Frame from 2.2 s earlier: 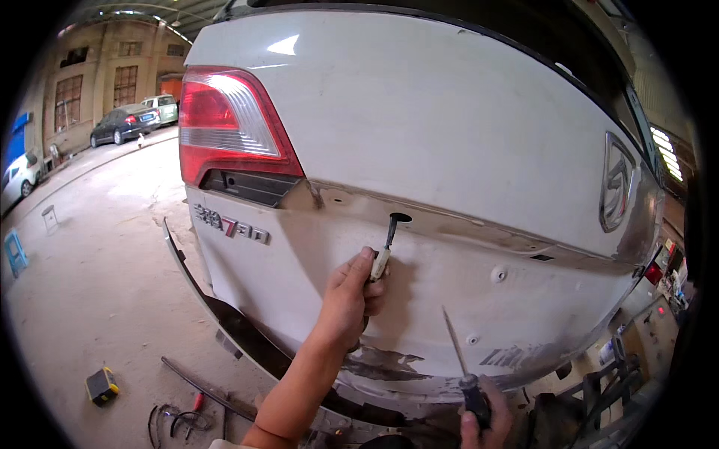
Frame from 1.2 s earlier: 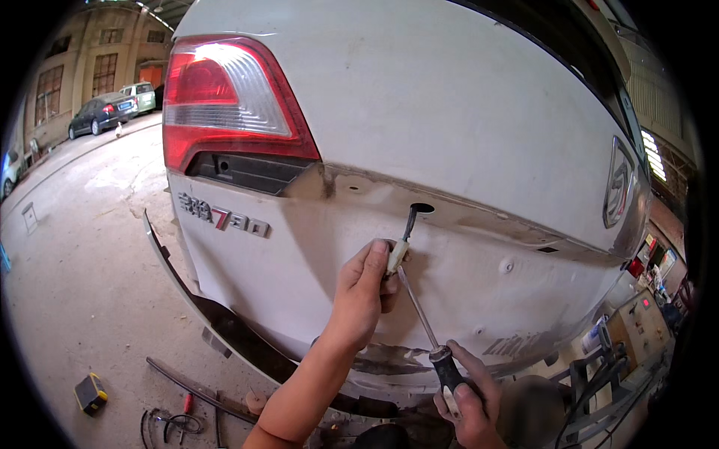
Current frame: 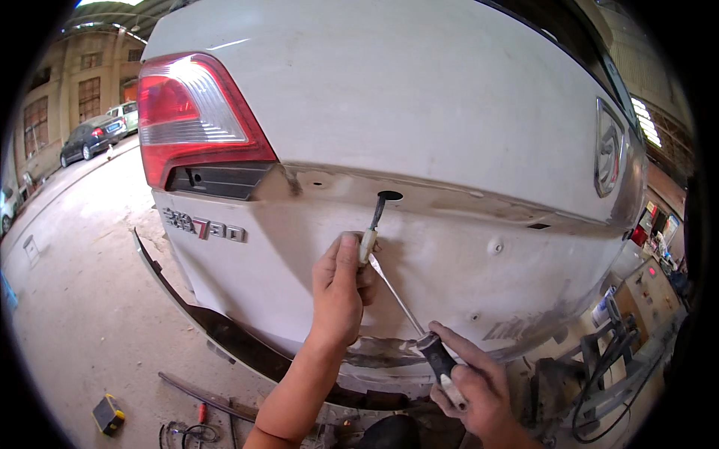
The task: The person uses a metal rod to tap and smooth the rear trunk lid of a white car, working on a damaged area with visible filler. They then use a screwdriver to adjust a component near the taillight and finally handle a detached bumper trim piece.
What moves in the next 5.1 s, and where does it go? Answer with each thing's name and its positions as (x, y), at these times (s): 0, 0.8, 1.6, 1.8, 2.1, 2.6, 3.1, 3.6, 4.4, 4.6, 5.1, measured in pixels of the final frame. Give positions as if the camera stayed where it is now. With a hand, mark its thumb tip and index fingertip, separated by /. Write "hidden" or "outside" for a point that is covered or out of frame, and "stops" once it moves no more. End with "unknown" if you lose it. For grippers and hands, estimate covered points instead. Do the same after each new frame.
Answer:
flathead screwdriver with black and white handle: (419, 331) (424, 338) (425, 319) (425, 320) (427, 325) (425, 318) (423, 326) (432, 322) (444, 297) stops
right hand: (460, 371)/(437, 337) (453, 376)/(438, 335) (463, 344)/(435, 319) (463, 342)/(433, 319) (460, 355)/(439, 326) (464, 342)/(436, 320) (448, 361)/(439, 327) (461, 354)/(449, 322) (480, 316)/(461, 295) (478, 314)/(461, 291) (479, 312)/(462, 286)

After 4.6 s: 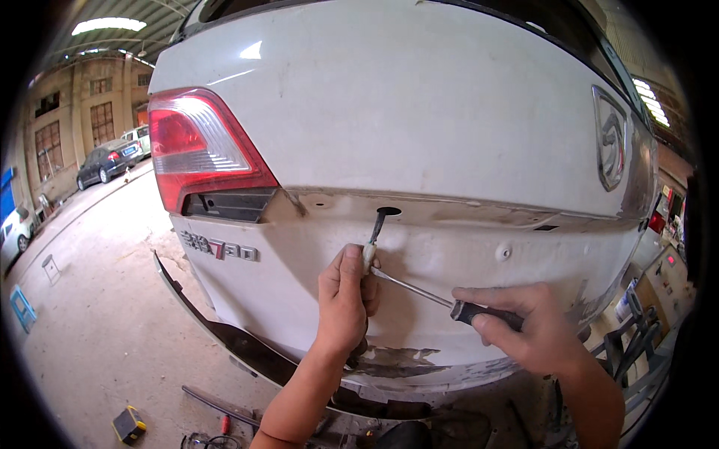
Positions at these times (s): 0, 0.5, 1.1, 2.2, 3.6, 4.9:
flathead screwdriver with black and white handle: (448, 304) (449, 302) (436, 320) (422, 321) (435, 353) outside
left hand: (351, 247)/(373, 267) (350, 247)/(374, 267) (348, 248)/(373, 265) (341, 245)/(366, 264) (371, 276)/(357, 263) (274, 303)/(257, 259)
right hand: (482, 321)/(466, 299) (484, 319)/(466, 294) (466, 344)/(451, 315) (446, 343)/(427, 320) (443, 374)/(439, 360) (428, 432)/(430, 436)

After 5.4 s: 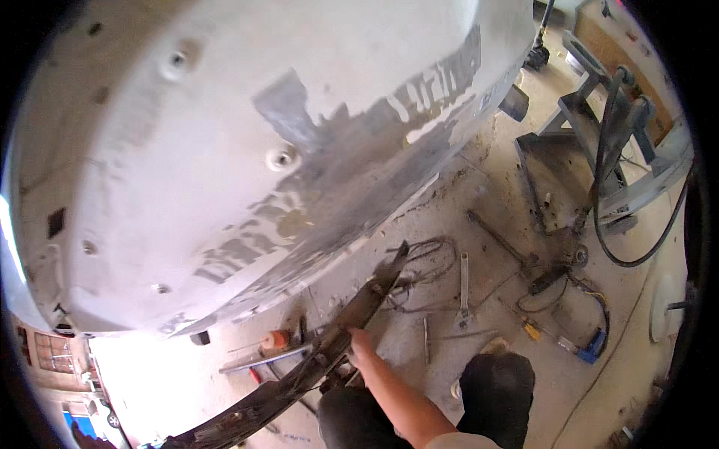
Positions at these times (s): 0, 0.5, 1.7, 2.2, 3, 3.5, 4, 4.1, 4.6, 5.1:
long white tailgate trim piece with wiring: (301, 379) (395, 396) (603, 406) (577, 404) (600, 416) (575, 417) (582, 413) (583, 411) (577, 417) (554, 440)
right hand: (350, 329)/(348, 329) (465, 436)/(450, 414) unknown

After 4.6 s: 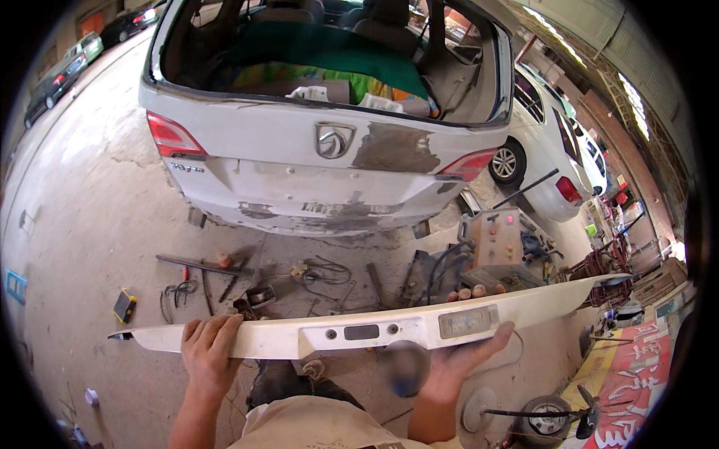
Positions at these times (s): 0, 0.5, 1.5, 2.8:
long white tailgate trim piece with wiring: (380, 330) (363, 331) (412, 335) (422, 337)
left hand: (240, 344)/(237, 318) (240, 342)/(237, 316) (302, 357)/(297, 346) (310, 371)/(308, 356)
right hand: (513, 324)/(498, 286) (518, 334)/(496, 284) (457, 336)/(409, 317) (478, 339)/(417, 326)

